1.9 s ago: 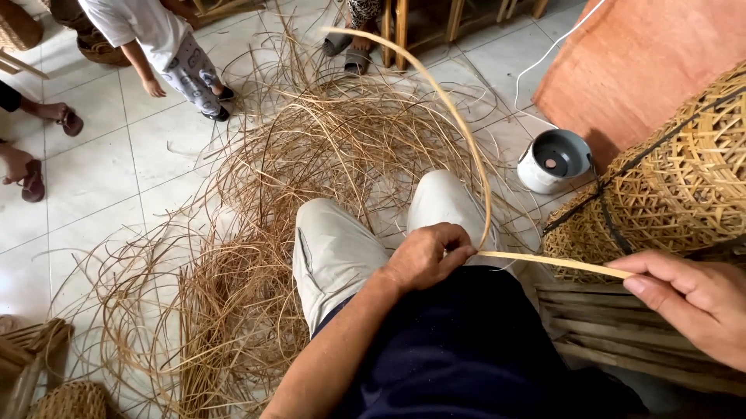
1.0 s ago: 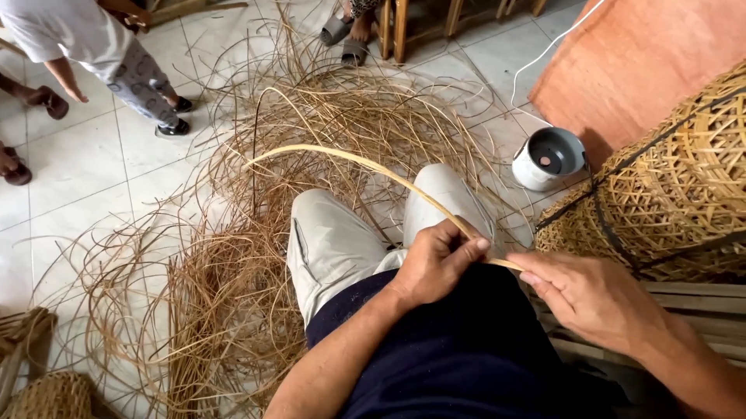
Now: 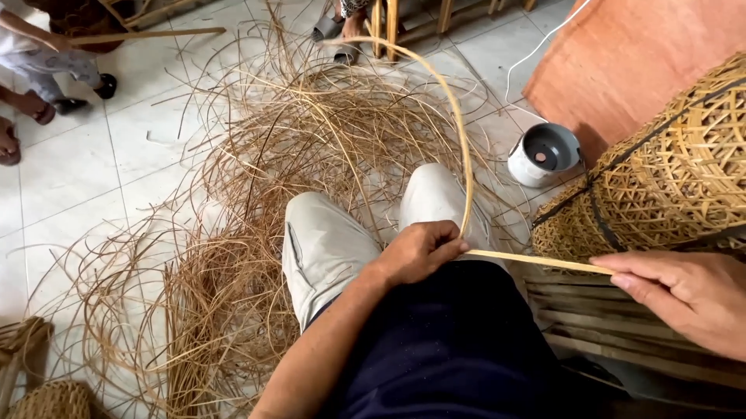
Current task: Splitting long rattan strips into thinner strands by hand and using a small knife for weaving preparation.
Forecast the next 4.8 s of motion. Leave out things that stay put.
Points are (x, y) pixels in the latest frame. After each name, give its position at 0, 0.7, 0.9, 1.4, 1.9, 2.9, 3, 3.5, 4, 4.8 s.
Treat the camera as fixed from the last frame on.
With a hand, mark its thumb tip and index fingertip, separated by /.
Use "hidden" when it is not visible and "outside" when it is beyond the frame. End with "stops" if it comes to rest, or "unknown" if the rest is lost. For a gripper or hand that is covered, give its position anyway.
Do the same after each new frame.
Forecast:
long rattan strip: (466, 233) (447, 226) (442, 233) (431, 253) (449, 251) (424, 246) (428, 251) (442, 235) (439, 236) (457, 245)
left hand: (463, 249)/(452, 257) (466, 241)/(458, 249) (455, 240)/(455, 244) (351, 211)/(356, 217) (446, 261)/(445, 260) (472, 288)/(475, 280) (480, 294)/(482, 284) (474, 267)/(479, 261) (468, 267)/(461, 264) (467, 264)/(452, 252)
right hand: (628, 284)/(603, 263) (523, 288)/(502, 258) (531, 306)/(510, 278) (583, 345)/(561, 320) (588, 290)/(572, 266) (545, 336)/(519, 287) (531, 314)/(507, 294) (499, 280)/(489, 252) (507, 297)/(489, 282) (517, 297)/(496, 286)

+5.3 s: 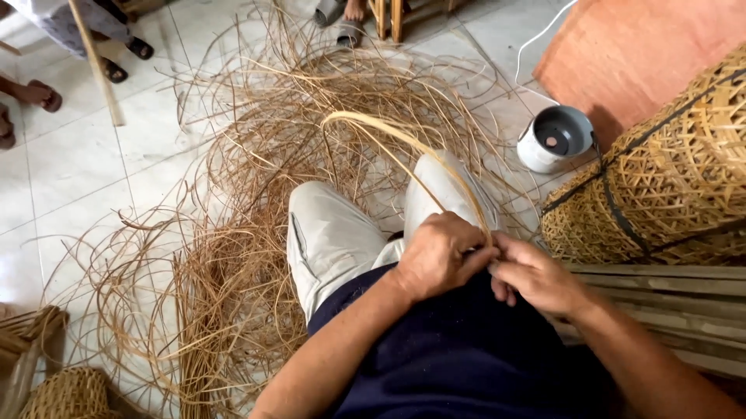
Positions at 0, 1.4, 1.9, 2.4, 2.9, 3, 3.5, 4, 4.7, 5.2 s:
long rattan strip: (478, 215) (426, 216) (397, 208) (390, 250) (398, 172) (410, 169) (451, 199) (372, 180) (391, 238) (393, 266)
left hand: (499, 251)/(481, 252) (442, 223)/(439, 227) (428, 227)/(423, 205) (445, 234)/(425, 236) (512, 188)/(457, 218) (542, 209)/(492, 243) (437, 206)/(455, 234) (292, 127)/(306, 180) (372, 250)/(355, 247) (381, 256)/(390, 283)
right hand: (496, 267)/(481, 259) (496, 273)/(469, 250) (489, 267)/(457, 246) (498, 265)/(468, 231) (543, 200)/(520, 178) (559, 199)/(538, 172) (600, 213)/(549, 191) (491, 214)/(461, 154) (413, 255)/(397, 251) (418, 264)/(405, 281)

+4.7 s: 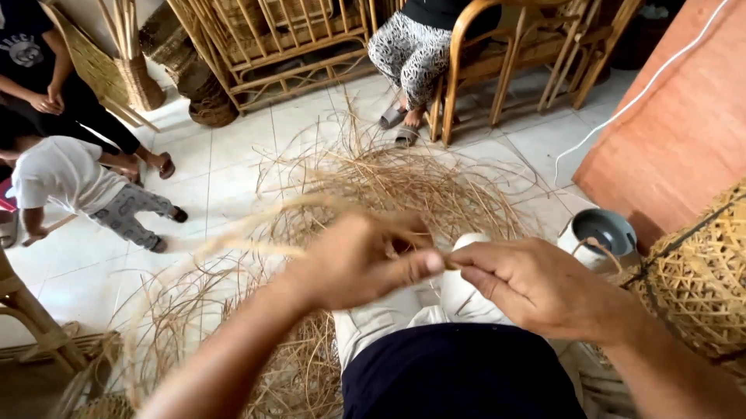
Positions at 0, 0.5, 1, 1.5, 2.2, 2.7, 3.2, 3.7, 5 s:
long rattan strip: (449, 262) (442, 299) (449, 329) (440, 328) (442, 320) (426, 324) (432, 330) (422, 325) (413, 310)
left hand: (440, 260)/(420, 268) (433, 288)/(437, 315) (464, 353)/(444, 316) (421, 311)/(424, 337) (405, 303)/(413, 329) (444, 308)/(441, 330) (378, 306)/(394, 324) (439, 329)/(424, 339) (432, 318)/(426, 321)
right hand: (464, 280)/(451, 277) (464, 300)/(451, 315) (477, 342)/(462, 341) (484, 330)/(473, 337) (493, 344)/(476, 301) (459, 329)/(467, 338) (484, 339)/(477, 340) (454, 341)/(449, 332) (438, 330)/(451, 332)

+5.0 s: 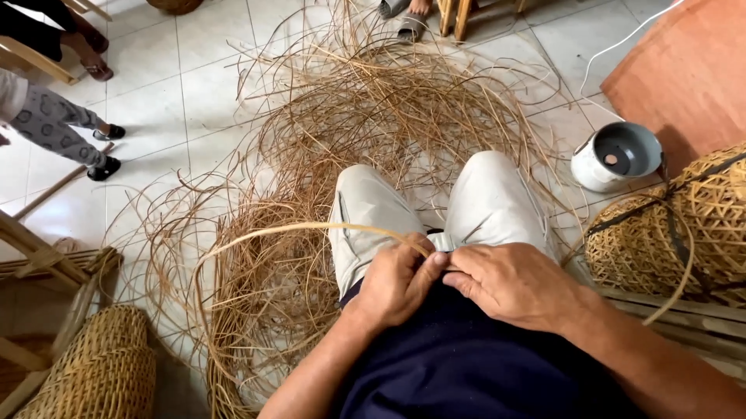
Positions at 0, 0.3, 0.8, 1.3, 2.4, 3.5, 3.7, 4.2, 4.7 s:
long rattan strip: (422, 250) (426, 268) (445, 276) (468, 234) (453, 254) (553, 259) (520, 253) (485, 243) (456, 254)
left hand: (442, 261)/(435, 261) (380, 237)/(404, 245) (368, 237)/(389, 236) (465, 242)/(460, 245) (432, 258)/(429, 268) (244, 230)/(261, 230) (250, 234)/(269, 240) outside (315, 284)/(307, 278)
right hand: (450, 274)/(463, 276) (474, 279)/(472, 283) (535, 280)/(521, 271) (488, 259)/(493, 257) (554, 256)/(539, 245) (634, 280)/(607, 263) (569, 269)/(543, 250) (556, 255)/(530, 240) (503, 263)/(483, 248)

